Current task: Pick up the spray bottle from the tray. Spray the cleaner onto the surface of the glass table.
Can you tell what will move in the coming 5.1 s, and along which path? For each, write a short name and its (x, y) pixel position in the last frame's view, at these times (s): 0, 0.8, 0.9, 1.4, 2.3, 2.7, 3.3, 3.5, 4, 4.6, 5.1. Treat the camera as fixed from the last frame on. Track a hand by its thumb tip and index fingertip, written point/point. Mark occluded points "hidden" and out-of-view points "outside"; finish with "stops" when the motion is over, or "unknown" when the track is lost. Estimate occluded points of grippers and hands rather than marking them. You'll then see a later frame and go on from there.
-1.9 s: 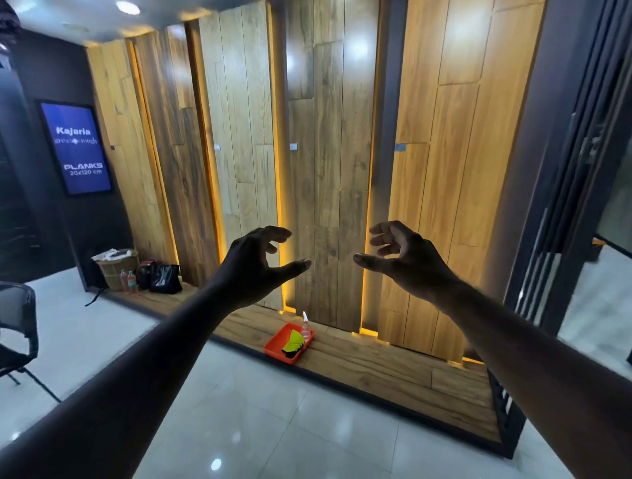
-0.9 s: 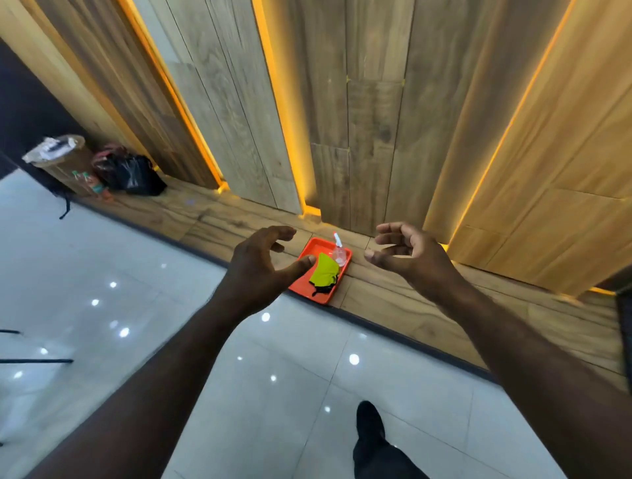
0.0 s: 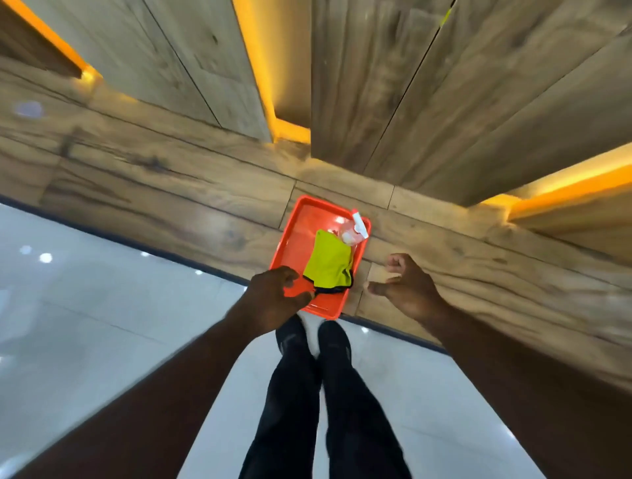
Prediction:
left hand: (311, 295)/(295, 277) (274, 280)/(268, 264) (210, 301)/(204, 273) unknown
right hand: (359, 280)/(382, 258) (365, 222)/(367, 208) (354, 218)/(359, 192) unknown

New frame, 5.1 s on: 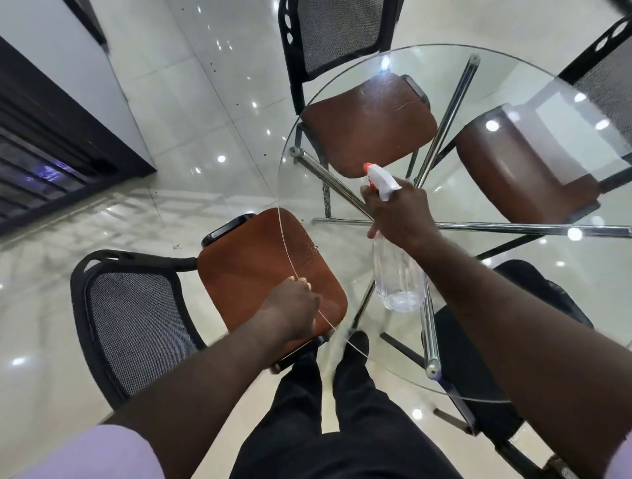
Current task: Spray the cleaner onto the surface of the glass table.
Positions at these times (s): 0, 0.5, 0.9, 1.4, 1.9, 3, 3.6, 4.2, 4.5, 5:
clear spray bottle with white and red trigger head: (394, 250) (423, 266) (438, 332) (418, 362) (427, 408) (605, 429) (530, 315) (615, 378) outside outside
left hand: (310, 315)/(307, 298) (312, 312)/(304, 308) (313, 317)/(313, 287) (310, 322)/(315, 287) (312, 341)/(316, 324) (418, 371)/(410, 330) (405, 339)/(395, 303) (448, 349)/(441, 308) (454, 382)/(447, 337) (431, 417)/(422, 367)
right hand: (368, 185)/(371, 189) (410, 202)/(411, 214) (418, 270)/(421, 281) (380, 297)/(393, 307) (384, 351)/(391, 365) (548, 356)/(569, 380) (490, 249)/(488, 261) (588, 300)/(590, 325) (593, 385)/(604, 411) (550, 445)/(563, 470)

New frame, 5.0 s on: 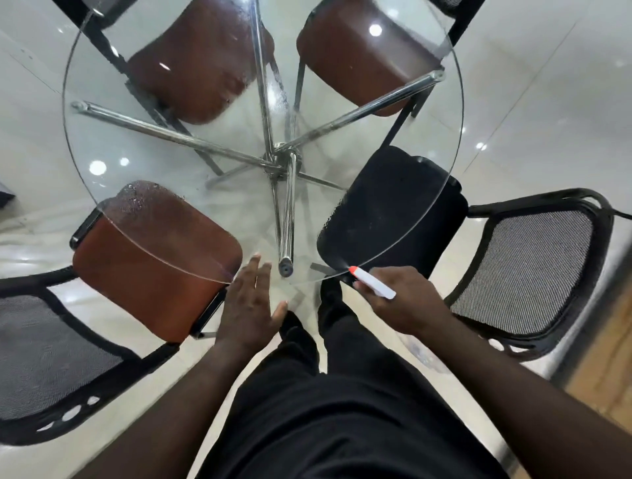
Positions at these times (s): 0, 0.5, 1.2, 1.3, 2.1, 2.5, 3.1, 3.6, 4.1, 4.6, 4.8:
clear spray bottle with white and red trigger head: (407, 328) (458, 286) (454, 167) (453, 165) (593, 304) outside outside outside outside outside outside
left hand: (284, 306)/(266, 268) (338, 262)/(323, 222) (365, 217)/(344, 181) (365, 221)/(345, 184) (454, 276)/(441, 231) outside outside outside outside (571, 9)/(534, 22) (520, 58)/(483, 76)
right hand: (358, 282)/(371, 297) (431, 226)/(434, 239) (414, 115)/(415, 133) (417, 113)/(417, 131) (601, 227)/(592, 234) outside outside outside outside outside outside

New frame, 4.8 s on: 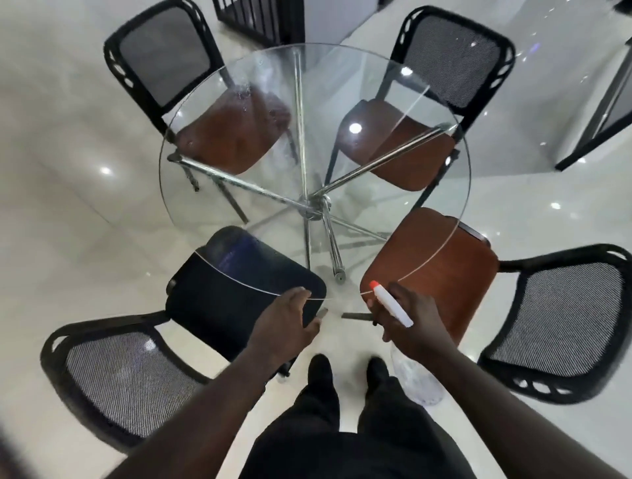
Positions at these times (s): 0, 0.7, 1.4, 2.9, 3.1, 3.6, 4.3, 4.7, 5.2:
clear spray bottle with white and red trigger head: (411, 356) (411, 312) (439, 321) (413, 205) (420, 210) (485, 254) (503, 291) (501, 242) (417, 189)
left hand: (320, 317)/(309, 287) (322, 336)/(300, 296) (338, 325)/(319, 286) (336, 248)/(319, 215) (342, 248)/(326, 213) (375, 264)/(362, 230) (398, 276)/(382, 238) (389, 258)/(371, 226) (356, 237)/(329, 212)
right hand: (373, 303)/(381, 311) (356, 279)/(372, 283) (389, 284)/(405, 292) (373, 174)/(386, 178) (387, 172)/(398, 180) (453, 212)/(461, 218) (470, 245)/(477, 254) (469, 197)/(473, 204) (374, 158)/(387, 163)

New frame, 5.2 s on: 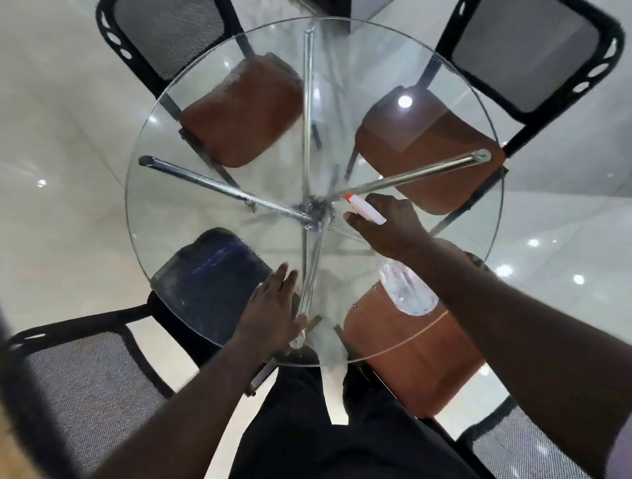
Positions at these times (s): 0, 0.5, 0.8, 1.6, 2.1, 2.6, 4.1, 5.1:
clear spray bottle with white and red trigger head: (397, 265) (440, 277) (497, 349) outside hidden outside outside (561, 104)
left hand: (310, 309)/(291, 265) (330, 308)/(320, 260) (366, 332)/(362, 282) outside outside outside (557, 205)/(508, 215) (538, 190)/(490, 205)
right hand: (349, 214)/(365, 221) (414, 216)/(422, 221) (489, 274)/(490, 283) outside unknown

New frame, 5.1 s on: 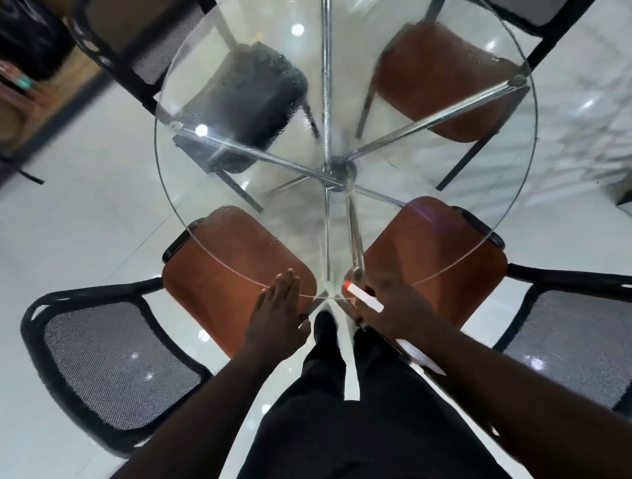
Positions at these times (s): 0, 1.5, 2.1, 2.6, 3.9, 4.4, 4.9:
clear spray bottle with white and red trigger head: (400, 336) (413, 193) (505, 207) (489, 312) (551, 187) (526, 130) (528, 207)
left hand: (311, 324)/(297, 281) (314, 225)/(302, 182) (368, 212)/(362, 167) (365, 256)/(372, 217) (408, 190)/(404, 152) (404, 169)/(400, 129) (401, 201)/(397, 161)
right hand: (357, 298)/(372, 299) (373, 133)/(383, 142) (479, 135)/(485, 147) (454, 251)/(458, 256) (524, 124)/(531, 134) (518, 61)/(519, 67) (523, 140)/(522, 147)

